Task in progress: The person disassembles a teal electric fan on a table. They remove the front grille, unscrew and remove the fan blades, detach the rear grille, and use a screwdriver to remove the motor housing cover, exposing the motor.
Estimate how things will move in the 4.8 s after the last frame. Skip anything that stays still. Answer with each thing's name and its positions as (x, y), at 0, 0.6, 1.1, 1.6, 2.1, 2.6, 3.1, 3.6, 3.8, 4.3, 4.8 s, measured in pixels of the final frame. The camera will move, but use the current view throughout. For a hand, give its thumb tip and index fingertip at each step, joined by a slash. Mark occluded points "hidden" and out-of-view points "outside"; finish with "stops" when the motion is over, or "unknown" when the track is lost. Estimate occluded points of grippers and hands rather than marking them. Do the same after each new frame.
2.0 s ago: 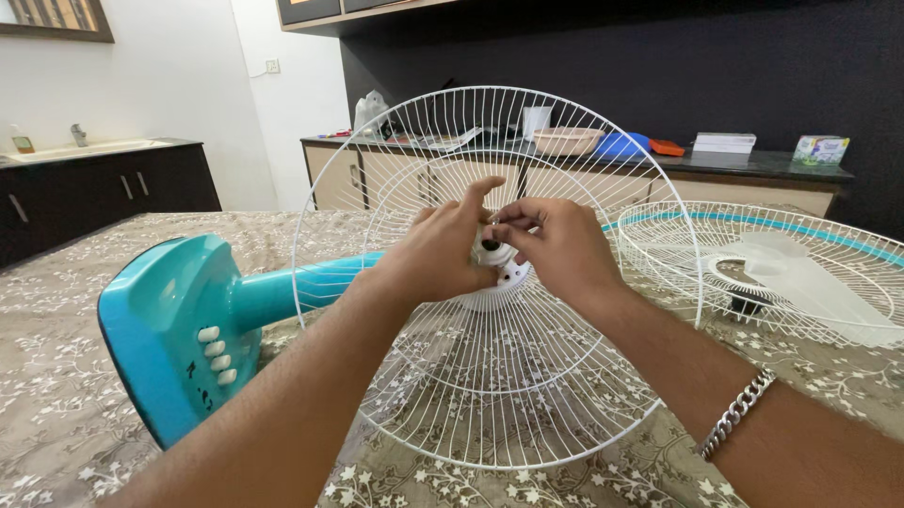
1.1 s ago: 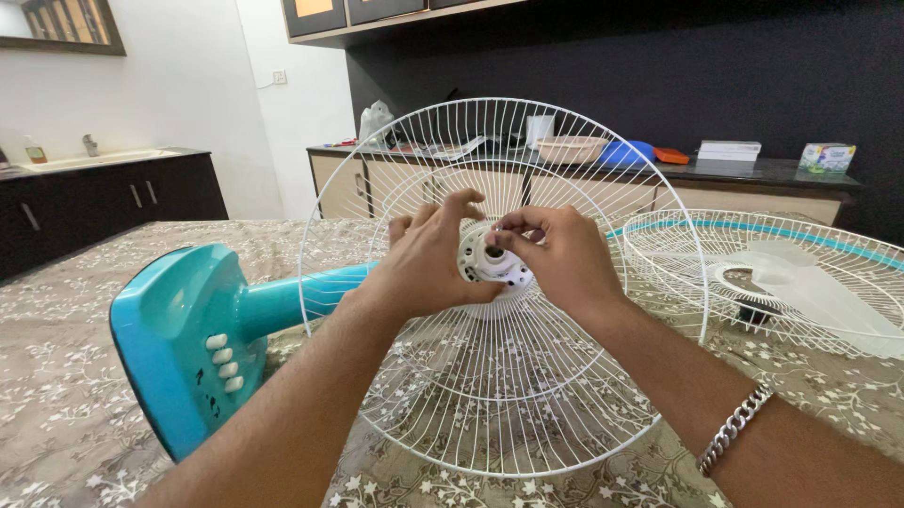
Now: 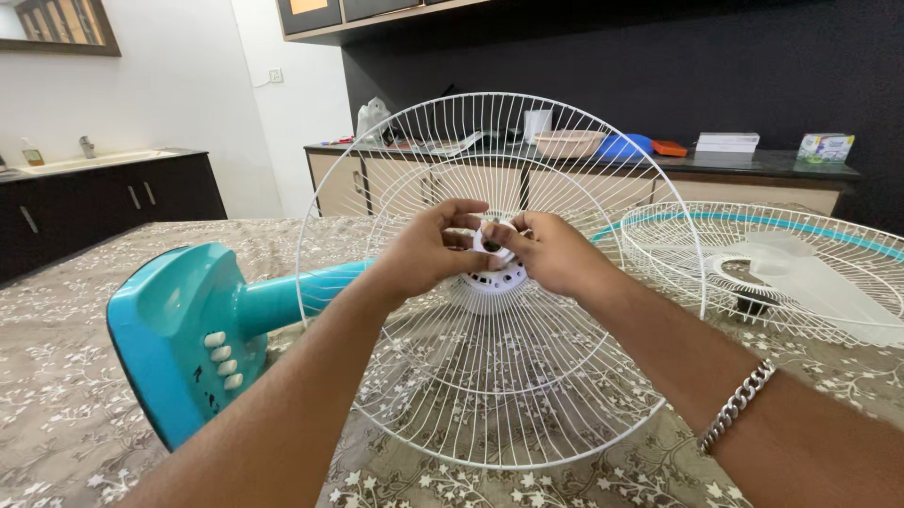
teal fan body with white motor: (280, 302) (277, 301) (279, 297) (275, 298) (292, 289) (292, 289) (292, 289) (292, 289) (292, 289) (292, 289) (305, 299)
white wire rear grille: (494, 275) (494, 275) (494, 275) (494, 275) (506, 259) (510, 262) (504, 292) (602, 208) (695, 156) (764, 235) (756, 249)
white plastic ring nut: (493, 244) (560, 164) (707, 281) (689, 321) stops
left hand: (493, 264)/(484, 209) (491, 234)/(492, 222) (494, 228)/(493, 222) (492, 229)/(488, 222) (505, 234)/(507, 196) (506, 271)/(519, 190) (503, 298)/(532, 195) (486, 126)/(453, 70) (429, 129)/(398, 104) (489, 383)/(491, 282) (466, 356)/(486, 282)
right hand: (484, 230)/(504, 249) (583, 151)/(568, 158) (709, 288)/(709, 281) (720, 232)/(666, 273) (709, 263)/(666, 272) (768, 275)/(717, 268) (758, 297)/(709, 293) (829, 236)/(776, 236) (883, 225)/(824, 244) (869, 260)/(840, 301) (875, 250)/(903, 271)

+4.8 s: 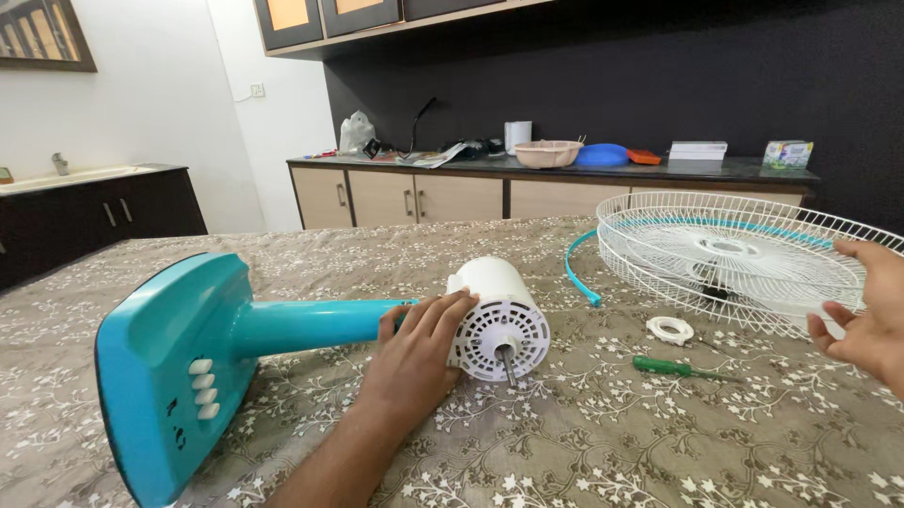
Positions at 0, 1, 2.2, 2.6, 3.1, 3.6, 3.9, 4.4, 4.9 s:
teal fan body with white motor: (285, 326) (263, 326) (271, 348) stops
green-handled screwdriver: (681, 370) (597, 296) (561, 282) (561, 298) (552, 303) (537, 308) (516, 304) (499, 305) hidden
left hand: (451, 376)/(468, 301) (451, 321)/(424, 242) (487, 340)/(415, 262) (488, 337)/(413, 267) (494, 345)/(420, 273) (493, 343)/(422, 273) (490, 342)/(427, 277) (492, 345)/(424, 272) (484, 346)/(424, 271)
right hand: (838, 256)/(867, 275) (560, 325)/(593, 278) (545, 291)/(535, 274) (563, 280)/(545, 300) (534, 302)/(531, 294) (517, 312)/(520, 304) (503, 311)/(510, 271) (492, 312)/(487, 282) (497, 319)/(494, 294)

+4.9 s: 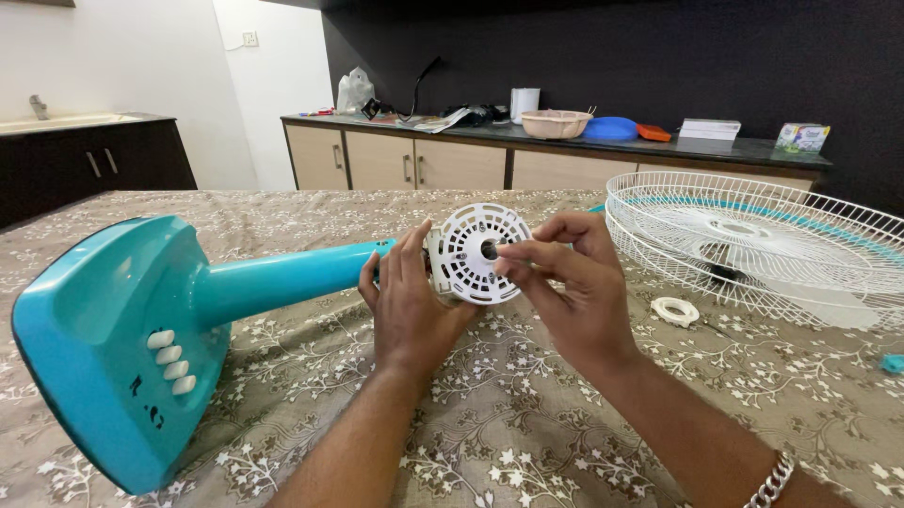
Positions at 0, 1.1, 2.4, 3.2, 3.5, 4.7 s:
right hand: (501, 275)/(500, 248) (513, 264)/(507, 229) (519, 276)/(510, 245) (511, 269)/(511, 241) (523, 268)/(514, 232) (507, 275)/(509, 250)

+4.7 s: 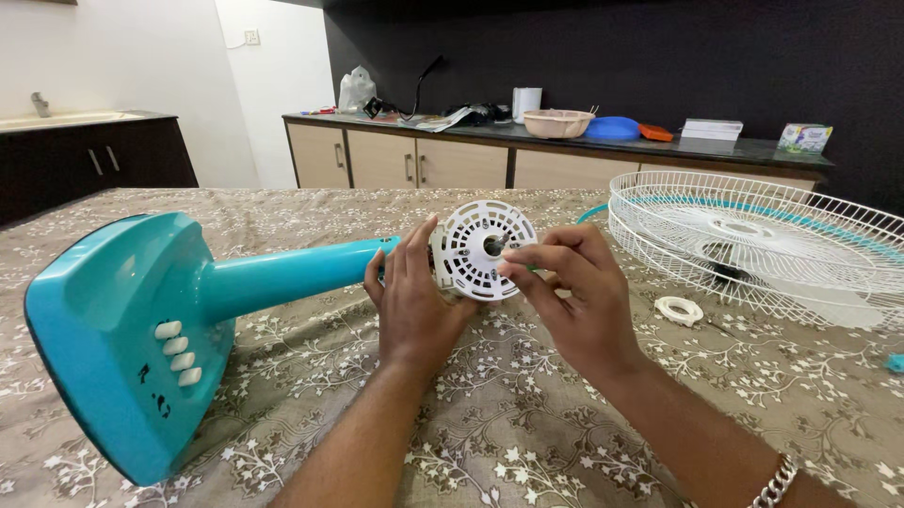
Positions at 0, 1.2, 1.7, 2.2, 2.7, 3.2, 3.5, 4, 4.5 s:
green-handled screwdriver: hidden (518, 259) (514, 264) (516, 264) (513, 269) (510, 274) (510, 273) (537, 266) (563, 259)
right hand: (510, 273)/(511, 248) (516, 274)/(507, 244) (515, 279)/(509, 247) (516, 279)/(511, 253) (509, 282)/(508, 260) (497, 294)/(499, 266) (510, 284)/(502, 256) (512, 290)/(505, 269) (546, 270)/(532, 232)

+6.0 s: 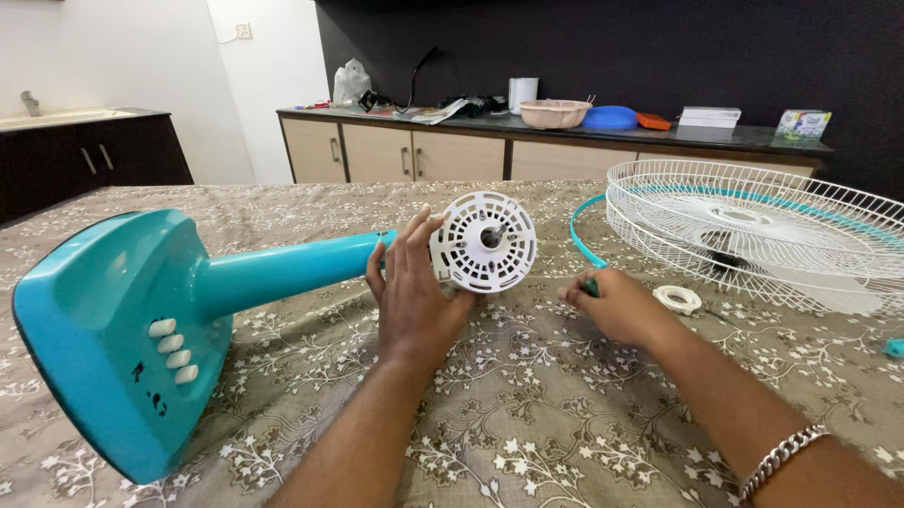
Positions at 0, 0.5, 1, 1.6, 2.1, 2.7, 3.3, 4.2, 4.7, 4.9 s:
green-handled screwdriver: (589, 286) (613, 273) (591, 218) (564, 238) (556, 244) (547, 238) (535, 234) (535, 233) (541, 229) (537, 236)
left hand: (481, 293)/(436, 220) (478, 296)/(439, 220) (486, 314)/(438, 223) stops
right hand: (561, 295)/(570, 303) (594, 277)/(588, 293) (601, 215)/(596, 222) (551, 242)/(568, 232) (544, 251)/(561, 236) (533, 252)/(549, 224) (527, 247)/(522, 211) (527, 248)/(527, 226) (533, 243)/(534, 209) (545, 250)/(541, 224)

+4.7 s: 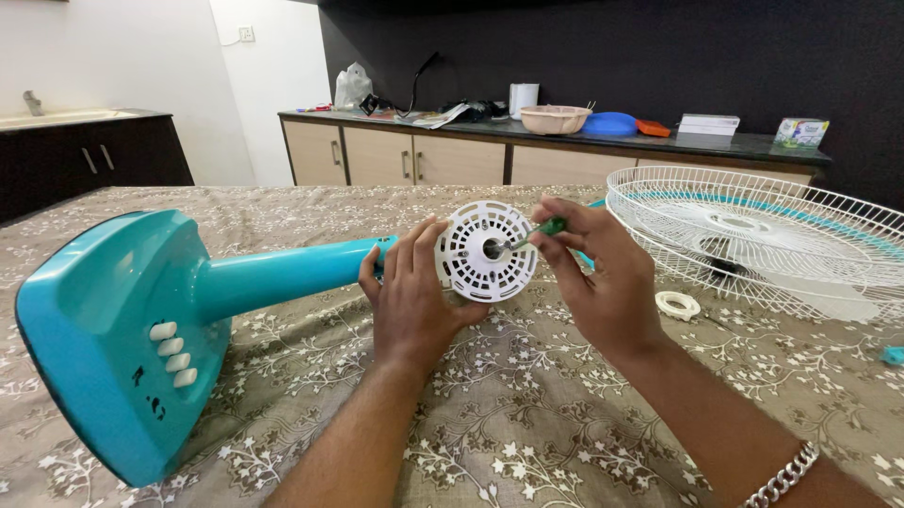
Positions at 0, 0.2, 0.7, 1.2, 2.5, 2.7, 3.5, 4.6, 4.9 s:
green-handled screwdriver: (542, 230) (539, 238) (538, 240) (538, 243) (531, 242) (529, 246) (532, 234) (527, 238) (537, 231)
right hand: (535, 244)/(535, 210) (546, 252)/(543, 225) (537, 249)/(539, 223) (539, 257)/(535, 225) (530, 250)/(532, 218) (534, 262)/(533, 235) (533, 248)/(530, 212) (538, 244)/(534, 212) (536, 246)/(534, 202)

